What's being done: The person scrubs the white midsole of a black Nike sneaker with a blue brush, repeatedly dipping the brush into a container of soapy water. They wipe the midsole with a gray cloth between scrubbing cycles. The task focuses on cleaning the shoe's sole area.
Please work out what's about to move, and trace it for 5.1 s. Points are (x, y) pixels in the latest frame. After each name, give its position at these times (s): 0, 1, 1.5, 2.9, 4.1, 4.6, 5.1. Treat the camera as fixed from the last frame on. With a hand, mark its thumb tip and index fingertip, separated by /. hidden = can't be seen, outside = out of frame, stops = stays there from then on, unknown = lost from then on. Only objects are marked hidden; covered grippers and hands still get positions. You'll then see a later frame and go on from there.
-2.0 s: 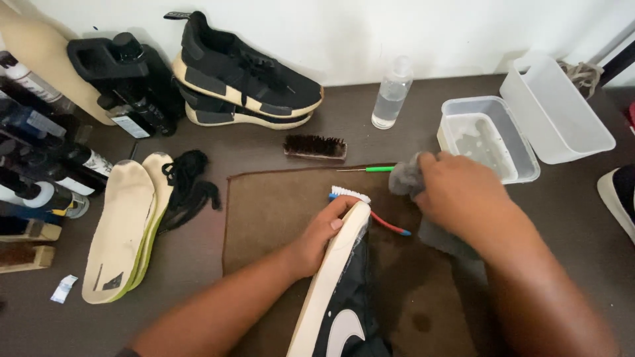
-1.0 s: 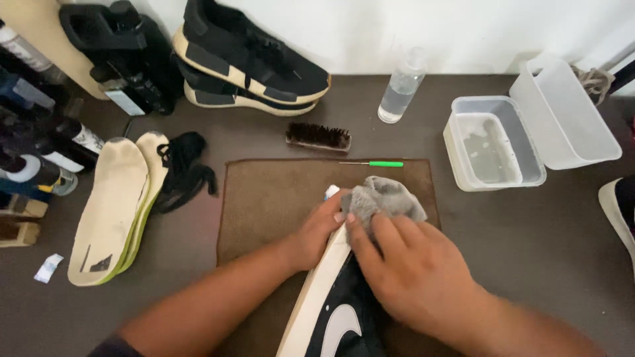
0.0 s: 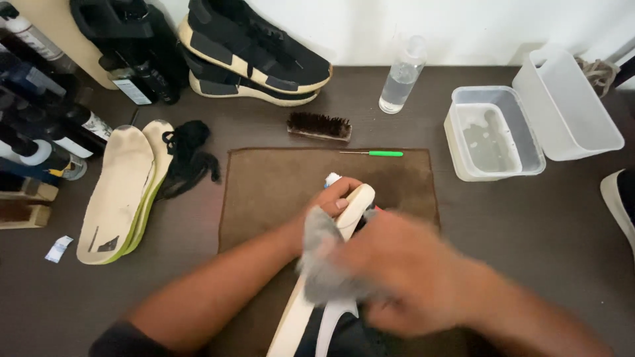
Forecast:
black Nike sneaker with white midsole: (319, 312) (319, 289) (327, 281) (330, 273) (330, 268) stops
gray cloth: (327, 260) (363, 195) (369, 218) (437, 186) stops
blue brush with red handle: (332, 180) (332, 180) (332, 180) (363, 179) (497, 125) (493, 132) (489, 134)
right hand: (366, 287)/(330, 265) (338, 253)/(326, 238) (391, 245)/(382, 224) (375, 207)/(382, 195) (503, 134)/(523, 138) (499, 141)/(509, 147) (502, 145)/(508, 159)

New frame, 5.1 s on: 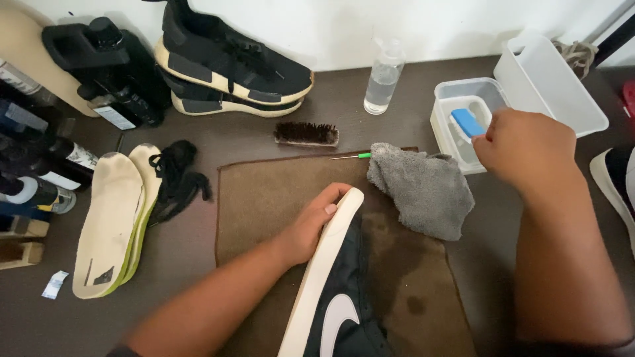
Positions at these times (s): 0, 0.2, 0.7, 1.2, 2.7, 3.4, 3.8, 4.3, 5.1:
blue brush with red handle: (475, 130) (475, 130) (475, 133) (472, 137) (491, 101) (488, 104) (491, 103) stops
right hand: (490, 139)/(497, 152) (490, 139)/(498, 153) (486, 142)/(494, 151) (483, 144)/(492, 152) (483, 119)/(501, 116) (477, 117)/(494, 116) (478, 118)/(496, 119) (479, 113)/(499, 117) (479, 121)/(500, 118)

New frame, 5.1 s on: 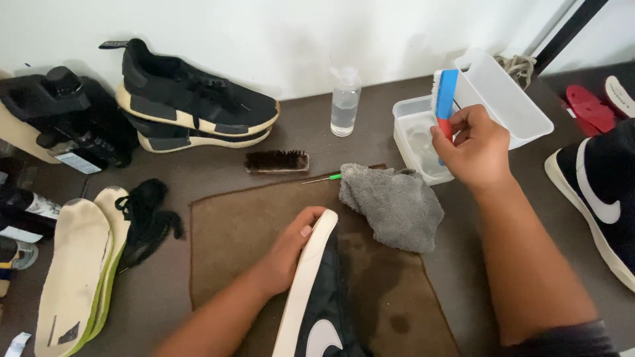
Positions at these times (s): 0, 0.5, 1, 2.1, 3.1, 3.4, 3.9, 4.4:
right hand: (436, 132)/(454, 127) (436, 131)/(454, 128) (435, 132)/(452, 128) (440, 128)/(455, 96) (438, 129)/(452, 98) (439, 129)/(468, 88) (437, 128)/(464, 89) (439, 122)/(450, 92)

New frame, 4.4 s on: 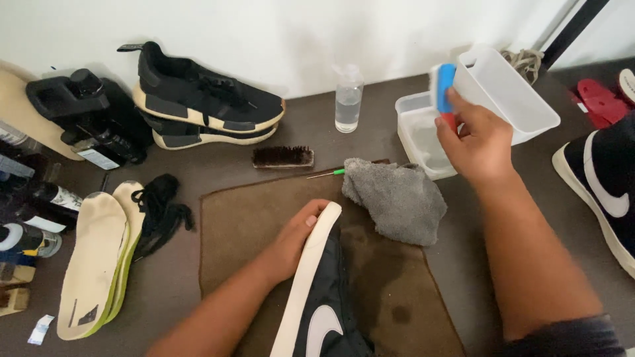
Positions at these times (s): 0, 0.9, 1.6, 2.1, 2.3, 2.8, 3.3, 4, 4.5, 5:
black Nike sneaker with white midsole: (316, 286) (317, 288) (316, 287) (317, 286) (317, 285) (316, 289) (316, 282) (317, 288) (315, 298) (315, 300)
right hand: (442, 121)/(452, 91) (442, 125)/(458, 91) (441, 129)/(452, 98) (441, 125)/(456, 91) (441, 127)/(453, 96) (441, 125)/(465, 87) (437, 128)/(458, 89) (443, 125)/(468, 84) (442, 122)/(472, 78) (440, 123)/(460, 89)

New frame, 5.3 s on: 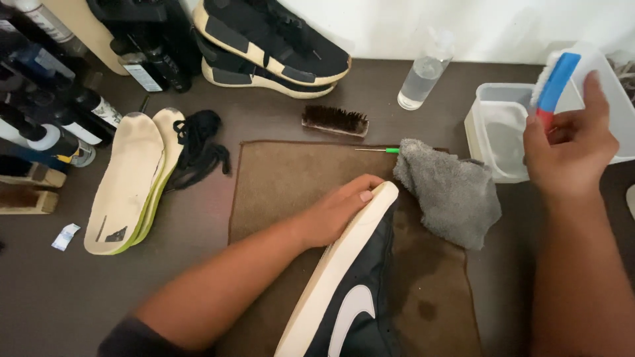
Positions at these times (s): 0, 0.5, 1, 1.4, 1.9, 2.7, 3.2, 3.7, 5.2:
right hand: (534, 118)/(593, 76) (532, 116)/(579, 83) (538, 115)/(603, 74) (537, 116)/(602, 76) (530, 116)/(572, 86) (536, 115)/(591, 76) (536, 116)/(585, 77) (533, 117)/(579, 77) (528, 119)/(550, 89)

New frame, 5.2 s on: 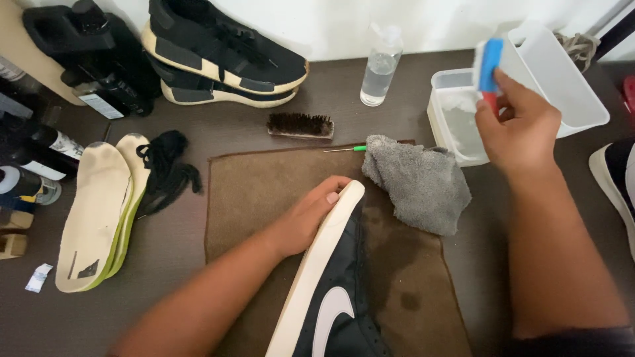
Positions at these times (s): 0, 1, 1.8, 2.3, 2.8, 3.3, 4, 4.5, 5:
black Nike sneaker with white midsole: (326, 276) (326, 275) (327, 275) (324, 276) (324, 279) (329, 279) (327, 283) (328, 282) (324, 296)
blue brush with red handle: (488, 85) (484, 89) (492, 107) (515, 76) (366, 186) (367, 202) (358, 221) (365, 205) (337, 269)
left hand: (337, 193)/(357, 192) (337, 193)/(359, 192) (337, 193)/(357, 193) (337, 191)/(357, 192) (338, 184)/(365, 169) (340, 197)/(365, 179) stops
right hand: (483, 103)/(499, 72) (482, 106)/(505, 69) (502, 130)/(494, 103) (513, 103)/(531, 53) (370, 176)/(362, 175) (356, 173)/(381, 184) (347, 177)/(372, 193) (365, 162)/(384, 180) (322, 234)/(341, 239)

